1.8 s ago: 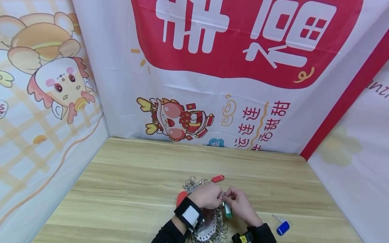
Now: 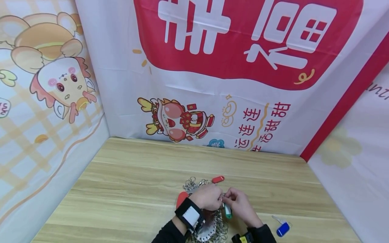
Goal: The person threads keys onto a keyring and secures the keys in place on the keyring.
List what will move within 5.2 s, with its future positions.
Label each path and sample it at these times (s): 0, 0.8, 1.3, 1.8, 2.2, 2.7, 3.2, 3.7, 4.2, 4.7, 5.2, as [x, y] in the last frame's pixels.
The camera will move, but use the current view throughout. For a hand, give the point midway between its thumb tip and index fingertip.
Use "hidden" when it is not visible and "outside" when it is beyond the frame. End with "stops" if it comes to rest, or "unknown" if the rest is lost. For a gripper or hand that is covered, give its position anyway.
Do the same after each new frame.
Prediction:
key with green tag: [227, 211] [228, 210] [227, 211] [228, 212] [228, 210] [230, 212] [230, 212] [230, 211] [231, 211] [231, 211] [237, 209]

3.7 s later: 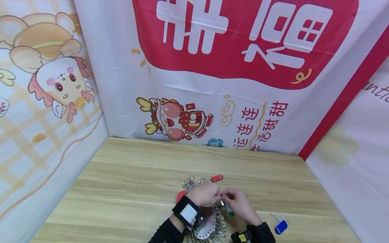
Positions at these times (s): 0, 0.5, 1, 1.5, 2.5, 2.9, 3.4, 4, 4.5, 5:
key with green tag: [229, 209] [230, 210] [231, 210] [237, 208] [238, 207] [238, 210] [242, 211] stops
left hand: [214, 198] [214, 200] [215, 200] [212, 194] [204, 202] [199, 207] [215, 212] [223, 215] [222, 218] [223, 223]
right hand: [217, 196] [217, 197] [217, 196] [223, 198] [228, 208] [235, 205] [274, 211] [284, 216] [287, 221] [285, 221]

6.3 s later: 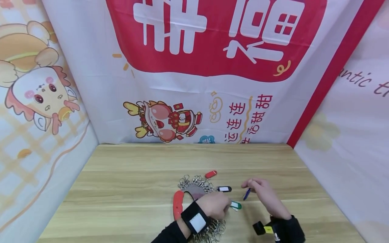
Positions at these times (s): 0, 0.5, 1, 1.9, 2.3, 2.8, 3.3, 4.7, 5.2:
key with blue tag: [247, 194] [233, 205] [224, 215] [227, 216] stops
left hand: [219, 212] [212, 200] [213, 199] [213, 201] stops
right hand: [243, 183] [221, 195] [212, 203] stops

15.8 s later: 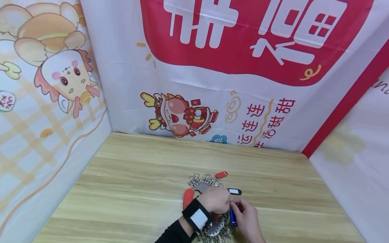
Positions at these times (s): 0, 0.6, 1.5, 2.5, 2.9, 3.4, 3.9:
key with blue tag: [233, 217] [233, 217] [234, 218] [233, 218] [232, 220] [242, 222] [248, 217]
left hand: [221, 205] [221, 205] [221, 207] [222, 206] [221, 205] [218, 203] [214, 194]
right hand: [228, 202] [227, 202] [228, 203] [228, 202] [226, 203] [232, 207] [235, 210]

